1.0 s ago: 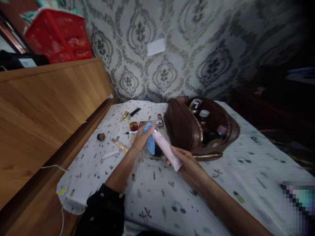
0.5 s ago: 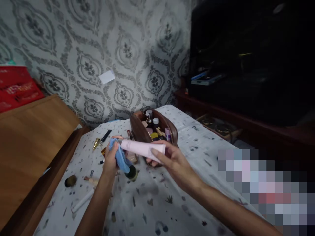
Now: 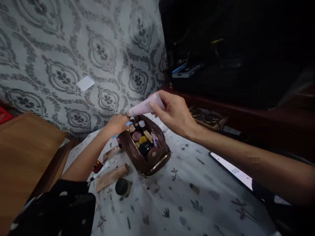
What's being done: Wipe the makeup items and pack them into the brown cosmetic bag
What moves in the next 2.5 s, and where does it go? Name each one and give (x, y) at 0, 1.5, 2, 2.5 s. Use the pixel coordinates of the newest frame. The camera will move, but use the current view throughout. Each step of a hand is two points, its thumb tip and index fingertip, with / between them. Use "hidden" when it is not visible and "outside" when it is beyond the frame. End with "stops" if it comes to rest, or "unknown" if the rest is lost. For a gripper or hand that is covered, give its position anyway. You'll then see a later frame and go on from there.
pale pink tube: (146, 106) hidden hidden (127, 125)
blue wiping cloth: (127, 124) hidden (113, 129) hidden
right hand: (147, 104)/(152, 108) (130, 130)/(125, 128) unknown

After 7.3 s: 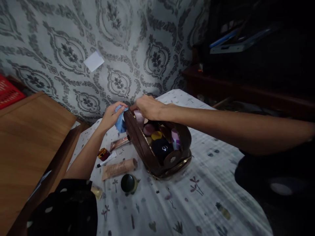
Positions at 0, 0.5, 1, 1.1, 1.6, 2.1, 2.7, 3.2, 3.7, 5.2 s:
blue wiping cloth: (121, 120) (111, 132) (89, 152) (81, 160) (82, 174) (92, 169) (109, 168) (70, 190) (67, 198) hidden
small brown jar with black lid: hidden hidden hidden hidden (62, 190) (62, 190) (62, 190) (65, 186) (68, 183) (154, 203)
left hand: (125, 107)/(127, 108) (114, 119)/(115, 120) (87, 137)/(90, 138) (78, 144)/(83, 146) (82, 161)/(84, 161) (94, 157)/(97, 155) (110, 168)/(114, 165) (70, 173)/(73, 172) (74, 179)/(75, 177) (145, 212)/(148, 199)

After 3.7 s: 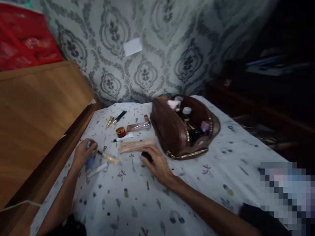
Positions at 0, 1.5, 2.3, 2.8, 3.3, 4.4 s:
blue wiping cloth: (90, 156) hidden hidden (174, 177) (169, 172) (169, 126)
small brown jar with black lid: (92, 144) (182, 170) (182, 174) (182, 177) (179, 175) (190, 171)
left hand: (98, 143)/(96, 142) (183, 170)/(181, 165) (176, 170)/(183, 162) (184, 182)/(188, 164) (179, 182)/(186, 162) (176, 129)/(186, 123)
right hand: (143, 156)/(140, 151) (172, 176)/(167, 166) (172, 173)/(161, 165) (181, 176)/(163, 169) (183, 173)/(162, 158) (198, 185)/(172, 155)

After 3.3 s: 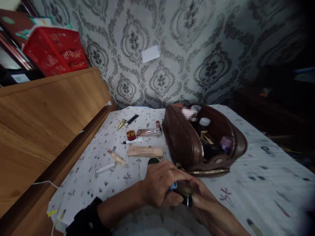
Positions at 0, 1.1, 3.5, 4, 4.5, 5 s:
blue wiping cloth: (173, 186) (179, 137) hidden hidden hidden hidden
small brown jar with black lid: (185, 193) (197, 190) hidden hidden hidden hidden
left hand: (182, 200)/(194, 180) (186, 141)/(199, 136) (175, 144)/(200, 136) stops
right hand: (189, 191)/(169, 169) (205, 208)/(180, 169) unknown

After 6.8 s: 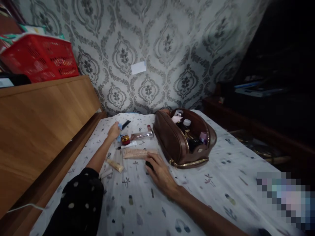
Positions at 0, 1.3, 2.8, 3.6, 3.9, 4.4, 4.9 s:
blue wiping cloth: (120, 132) (135, 166) (129, 166) (130, 163) (134, 165) (137, 161) (154, 145)
black tube with silver cap: (125, 125) (141, 141) (143, 163) (141, 159) (146, 157) (151, 157) (177, 140)
left hand: (119, 127)/(120, 123) (140, 153)/(138, 146) (126, 149)/(126, 150) (130, 150)/(128, 147) (135, 154)/(132, 147) (142, 158)/(138, 148) (163, 140)/(159, 138)
right hand: (148, 165)/(144, 161) (150, 160)/(145, 153) (148, 169)/(149, 164) (152, 165)/(151, 160) (158, 159)/(156, 159) (166, 159)/(161, 158) (207, 137)/(196, 133)

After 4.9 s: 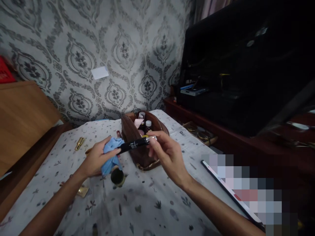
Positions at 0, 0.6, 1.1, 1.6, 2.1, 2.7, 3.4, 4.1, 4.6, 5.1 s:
blue wiping cloth: (112, 155) (132, 143) (132, 136) (130, 139) (131, 141) (131, 140) (96, 157) (74, 172) (82, 168) (79, 168)
black tube with silver cap: (136, 144) (149, 139) (162, 116) (154, 118) hidden hidden (148, 120) stops
left hand: (120, 149)/(118, 146) (139, 130)/(139, 132) (144, 127)/(151, 127) (142, 128)/(149, 129) (141, 129)/(148, 129) (142, 127)/(149, 128) (94, 147)/(93, 156) (71, 168)/(77, 159) (84, 165)/(85, 166) (83, 166)/(83, 166)
right hand: (150, 139)/(145, 136) (158, 136)/(155, 136) (169, 108)/(168, 110) (153, 110)/(154, 110) (145, 116)/(144, 111) (148, 106)/(146, 106) (117, 185)/(112, 186) (109, 189)/(102, 188) (109, 192)/(103, 187) (111, 190)/(107, 186)

